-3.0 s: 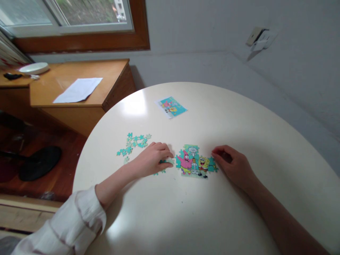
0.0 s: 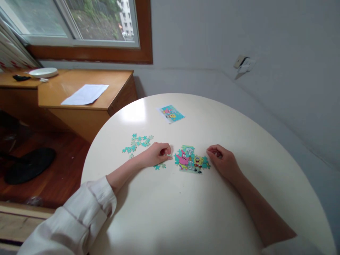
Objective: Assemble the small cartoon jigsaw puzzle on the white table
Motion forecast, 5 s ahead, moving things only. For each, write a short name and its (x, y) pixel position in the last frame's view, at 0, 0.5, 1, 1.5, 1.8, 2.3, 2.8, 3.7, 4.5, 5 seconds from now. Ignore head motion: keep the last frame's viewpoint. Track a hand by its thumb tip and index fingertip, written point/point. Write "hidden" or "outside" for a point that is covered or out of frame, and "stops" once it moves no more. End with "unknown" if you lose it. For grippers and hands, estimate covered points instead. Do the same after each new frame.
partly assembled cartoon puzzle: (190, 159) (190, 159) (190, 159) (187, 158) (186, 158) (189, 164) (192, 169) (197, 180) (198, 183) (198, 183)
small teal jigsaw piece: (170, 155) (162, 137) (154, 149) (164, 150) (164, 151) (164, 151) (163, 151) (166, 150) stops
left hand: (171, 158)/(167, 157) (163, 140)/(164, 137) (157, 145)/(156, 147) (164, 150)/(162, 150) (164, 152)/(162, 153) (164, 151)/(161, 152) (164, 151)/(161, 152) (164, 153)/(167, 147) stops
right hand: (208, 152)/(208, 152) (208, 151)/(206, 151) (208, 164)/(202, 154) (194, 171)/(190, 158) (194, 171)/(190, 158) (198, 169)/(192, 164) (199, 170)/(195, 168) (197, 171)/(194, 174) (203, 166)/(199, 169) (208, 168)/(205, 169)

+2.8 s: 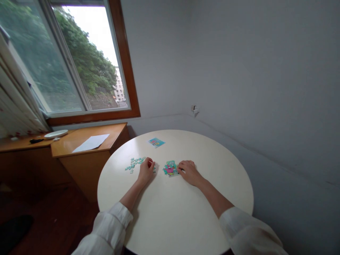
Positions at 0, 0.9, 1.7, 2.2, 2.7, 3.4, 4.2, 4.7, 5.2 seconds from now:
small teal jigsaw piece: (154, 162) (155, 162) (156, 162) (156, 162) (173, 162) (171, 167) (172, 169) (171, 170) (169, 173)
left hand: (154, 162)/(153, 164) (155, 163)/(156, 161) (156, 164)/(157, 161) (156, 164)/(156, 162) (173, 163)/(174, 163) (171, 168)/(172, 167) (173, 169)/(174, 170) (172, 169)/(172, 170) (167, 174)/(168, 175)
right hand: (177, 169)/(176, 170) (176, 169)/(176, 174) (179, 165)/(179, 170) (182, 166)/(181, 167) (179, 162)/(179, 167) stops

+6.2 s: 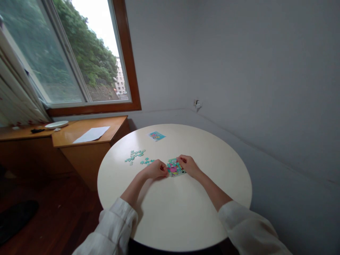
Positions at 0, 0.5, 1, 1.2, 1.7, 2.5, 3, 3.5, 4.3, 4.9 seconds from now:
right hand: (176, 159)/(179, 164) (176, 159)/(179, 164) (176, 160)/(178, 165) (174, 163)/(176, 165) (174, 166)/(175, 166) (175, 167)/(174, 167) (176, 166)/(175, 166) (176, 165)/(175, 165) (175, 165)/(176, 165) (178, 164)/(180, 164)

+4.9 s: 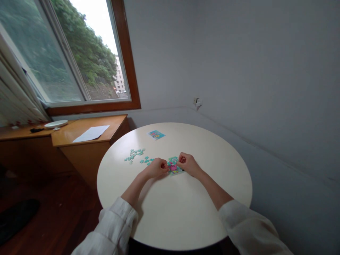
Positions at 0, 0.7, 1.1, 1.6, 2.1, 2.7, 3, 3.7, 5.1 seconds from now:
left hand: (167, 169)/(164, 171) (173, 175)/(167, 172) (172, 175)/(170, 170) (170, 172)/(170, 173) (169, 172)/(170, 173) (169, 170)/(169, 172) (168, 167)/(169, 169) (165, 162)/(166, 164) (153, 160)/(152, 159)

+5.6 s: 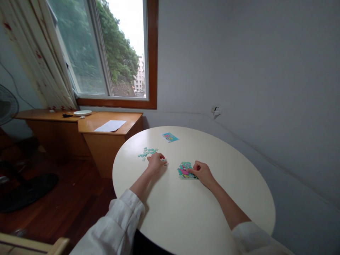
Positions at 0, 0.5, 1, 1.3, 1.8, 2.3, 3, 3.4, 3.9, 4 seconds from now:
right hand: (187, 169)/(197, 172) (187, 169)/(199, 172) (186, 169)/(200, 172) (187, 168)/(199, 171) (186, 168)/(196, 172) (187, 168)/(193, 170) (187, 168)/(192, 170) stops

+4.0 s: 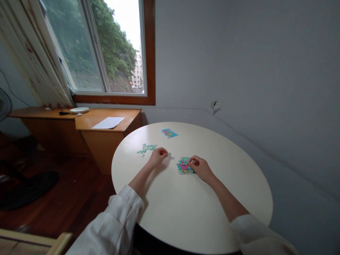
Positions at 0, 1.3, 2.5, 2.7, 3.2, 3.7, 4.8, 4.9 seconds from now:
small green jigsaw piece: (169, 154) (171, 157) (195, 156) (203, 157) (200, 157) (199, 157) (203, 163) (203, 163)
left hand: (166, 155)/(168, 154) (170, 158)/(169, 156) (178, 162)/(177, 162) (177, 162)/(177, 162) stops
right hand: (188, 164)/(190, 164) (188, 163)/(190, 164) (196, 156)/(195, 154) (202, 153)/(203, 152) (199, 154)/(199, 155) (199, 155)/(197, 154) (201, 162)/(202, 161) (202, 163)/(203, 161)

